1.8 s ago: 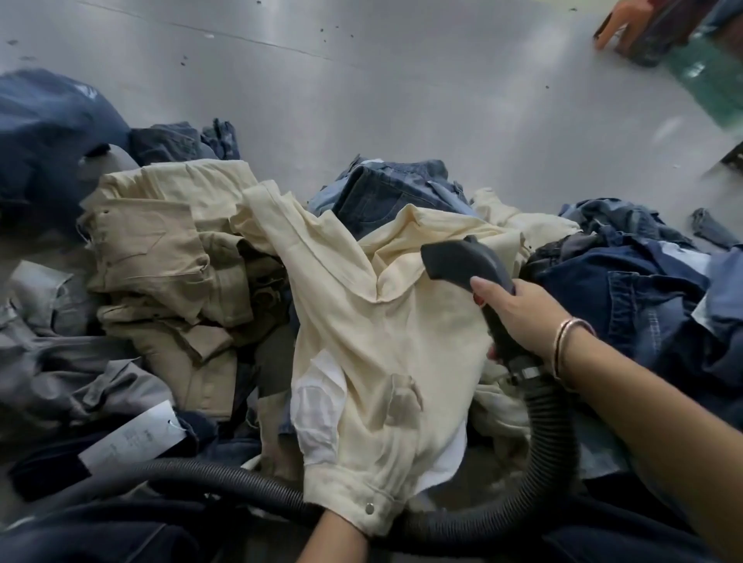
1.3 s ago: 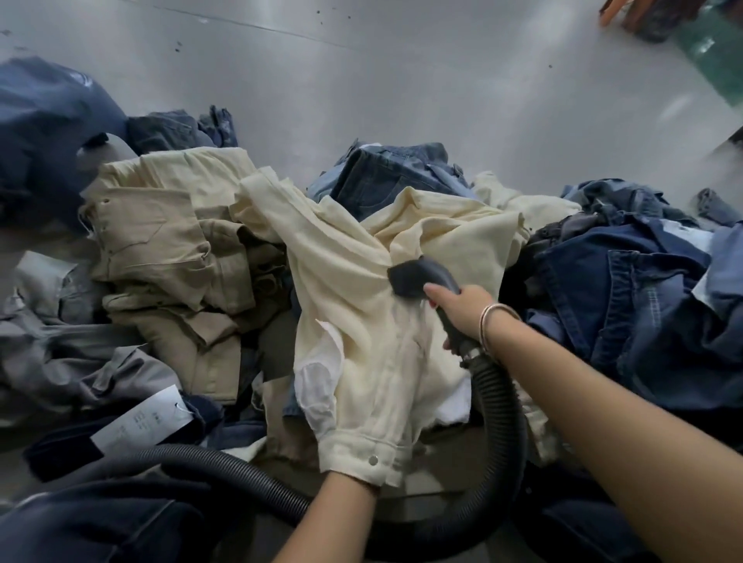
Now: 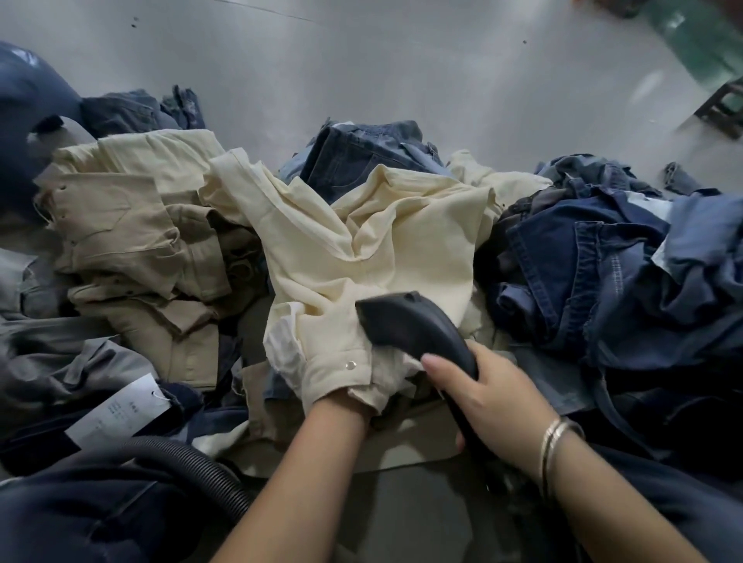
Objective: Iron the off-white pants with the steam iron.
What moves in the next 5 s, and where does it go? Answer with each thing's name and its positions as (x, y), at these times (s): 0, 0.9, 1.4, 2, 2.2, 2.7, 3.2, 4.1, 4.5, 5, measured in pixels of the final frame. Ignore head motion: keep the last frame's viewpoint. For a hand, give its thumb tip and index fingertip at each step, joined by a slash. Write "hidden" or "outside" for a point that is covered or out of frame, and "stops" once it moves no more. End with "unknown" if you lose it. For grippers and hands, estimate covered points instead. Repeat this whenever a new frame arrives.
black handheld steam iron with hose: hidden hidden hidden hidden hidden hidden hidden hidden (444, 284) (430, 281)
off-white pants: hidden hidden hidden hidden hidden hidden hidden (359, 288) (360, 292) (359, 313)

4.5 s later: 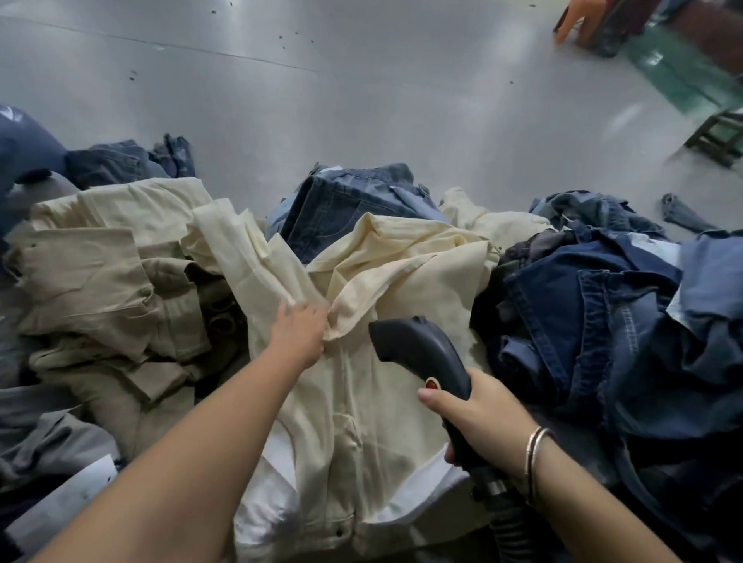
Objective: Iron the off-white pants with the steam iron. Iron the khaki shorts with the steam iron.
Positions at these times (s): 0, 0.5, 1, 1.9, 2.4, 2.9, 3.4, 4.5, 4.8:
black handheld steam iron with hose: (437, 358) (420, 353) (444, 336) (444, 373) (520, 283) (488, 363) (378, 372) outside outside
off-white pants: (348, 348) (344, 383) (351, 386) (365, 424) (316, 430) (333, 430) (299, 424) (454, 225) (621, 260)
left hand: (319, 332)/(324, 306) (310, 376)/(323, 377) (270, 397)/(282, 400) (379, 388)/(382, 392) (294, 484)/(266, 486) (372, 368)/(371, 359) (270, 390)/(203, 398) (718, 240)/(686, 222) (623, 339)/(625, 315)
right hand: (413, 388)/(434, 388) (399, 380)/(415, 392) (426, 356)/(438, 364) (428, 396)/(448, 402) (497, 295)/(510, 312) (468, 394)/(484, 395) (364, 422)/(384, 409) unknown

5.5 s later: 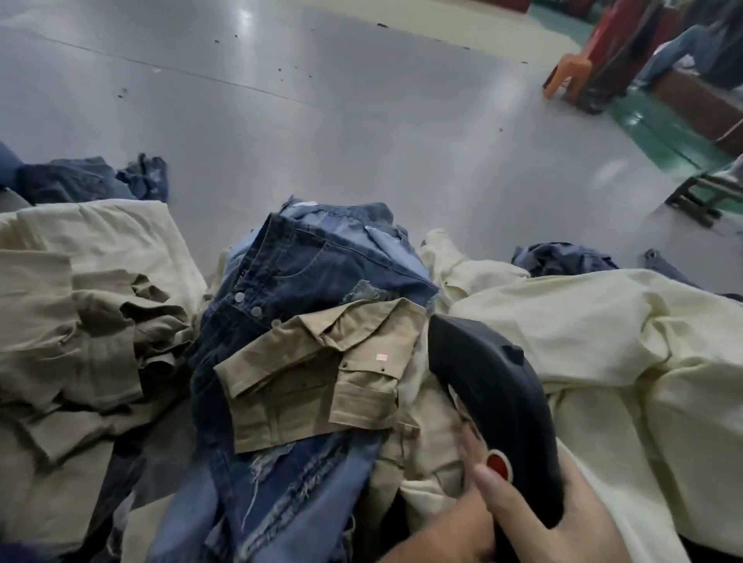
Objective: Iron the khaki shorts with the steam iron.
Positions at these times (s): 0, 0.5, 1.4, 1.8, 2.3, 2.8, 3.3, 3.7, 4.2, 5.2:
black handheld steam iron with hose: (542, 401) (446, 394) (448, 428) (449, 399) (428, 415) (416, 405) (428, 397) (461, 400) (442, 399) (446, 399)
khaki shorts: (325, 369) (325, 369) (314, 384) (307, 388) (307, 388) (315, 375) (336, 419) (307, 405) (296, 409) (271, 433)

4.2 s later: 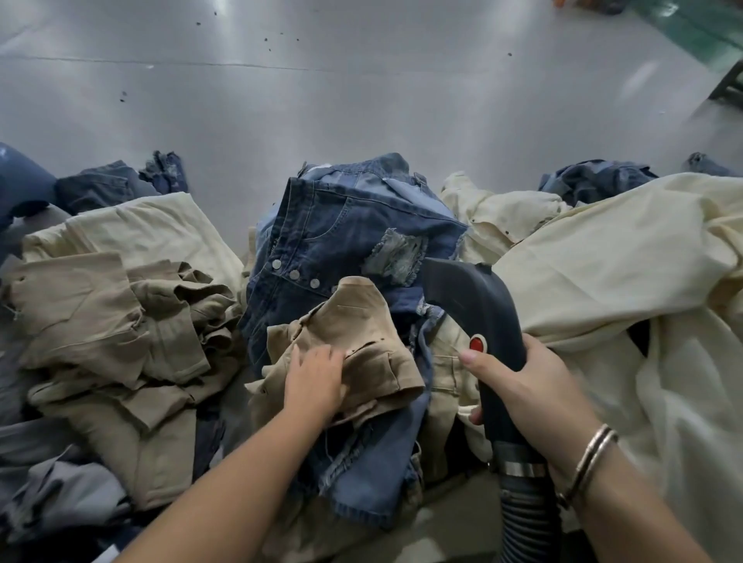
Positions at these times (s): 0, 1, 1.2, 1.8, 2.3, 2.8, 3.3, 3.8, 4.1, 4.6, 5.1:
black handheld steam iron with hose: (488, 311) (492, 310) (487, 310) (502, 307) (490, 304) (488, 306) (526, 296) (508, 300) (494, 302) (492, 305) (476, 304)
khaki shorts: (348, 354) (330, 374) (328, 373) (333, 388) (341, 384) (345, 393) (365, 260) (349, 377) (352, 380) (341, 386) (341, 387)
left hand: (348, 379)/(340, 351) (337, 390)/(329, 372) (328, 382)/(299, 387) (275, 376)/(270, 371) (416, 441)/(448, 407) (404, 466)/(392, 438) (363, 260)/(382, 240) (345, 389)/(325, 368) (337, 426)/(337, 394) (334, 407)/(340, 393) (361, 374)/(337, 365)
right hand: (457, 345)/(471, 346) (460, 344)/(475, 348) (455, 342)/(470, 344) (466, 341)/(481, 345) (456, 340)/(477, 342) (456, 338)/(476, 339) (487, 329)/(498, 331) (471, 332)/(488, 336) (460, 335)/(481, 336) (458, 335)/(475, 337) (445, 335)/(460, 333)

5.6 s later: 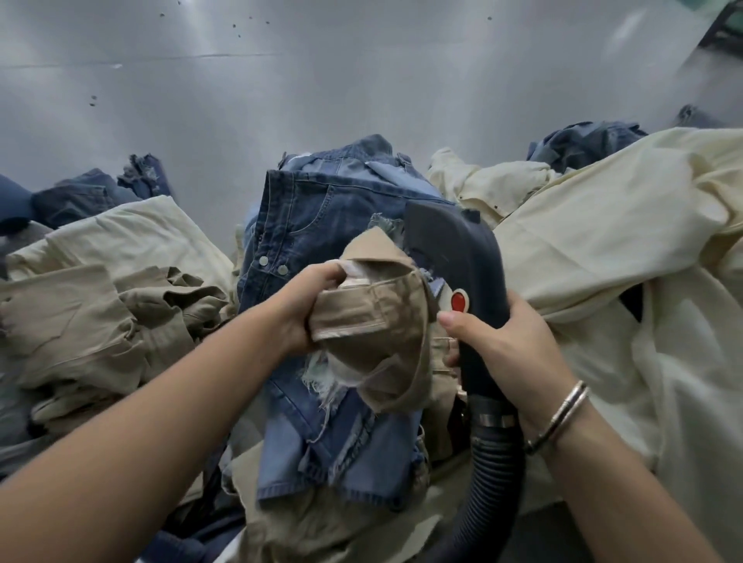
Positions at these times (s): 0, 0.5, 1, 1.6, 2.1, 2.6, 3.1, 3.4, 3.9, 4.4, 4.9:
black handheld steam iron with hose: (469, 261) (456, 256) (514, 168) (525, 216) (350, 328) (391, 276) (410, 236) (504, 198) (581, 174) (581, 163) (583, 160)
khaki shorts: (374, 325) (372, 369) (362, 354) (369, 357) (242, 297) (285, 293) (331, 331) (378, 376) (395, 361) (398, 342) (400, 338)
left hand: (359, 277)/(370, 287) (374, 301)/(405, 298) (275, 338)/(348, 313) (309, 306)/(371, 302) (224, 283)/(289, 260) (233, 287)/(302, 265) (330, 319)/(359, 270) (360, 315)/(404, 351) (316, 350)/(371, 294) (341, 302)/(432, 318) (444, 443)/(448, 372)
right hand: (435, 307)/(454, 298) (419, 310)/(437, 286) (464, 248)/(443, 242) (487, 243)/(498, 256) (363, 309)/(356, 399) (411, 269)/(381, 359) (379, 334)/(393, 293) (442, 294)/(462, 262) (495, 254)/(522, 240) (489, 250)/(518, 233) (489, 244)/(516, 226)

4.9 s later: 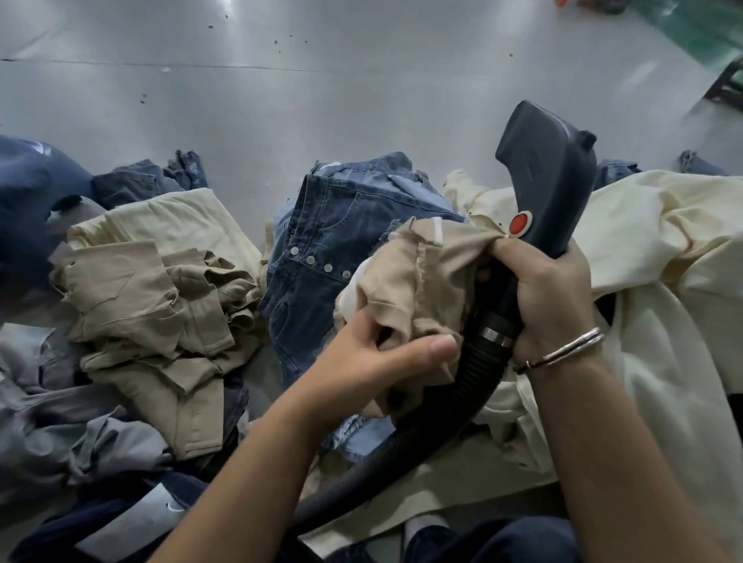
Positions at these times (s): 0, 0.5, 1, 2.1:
black handheld steam iron with hose: (553, 186) (525, 205) (405, 266) (463, 245)
khaki shorts: (418, 296) (405, 311) (278, 265) (361, 300)
left hand: (445, 350)/(450, 314) (378, 269)/(417, 261) (318, 252)/(342, 233) (311, 255)/(355, 236)
right hand: (486, 240)/(506, 227) (479, 246)/(497, 238) (424, 279)/(405, 335) (465, 247)/(444, 316)

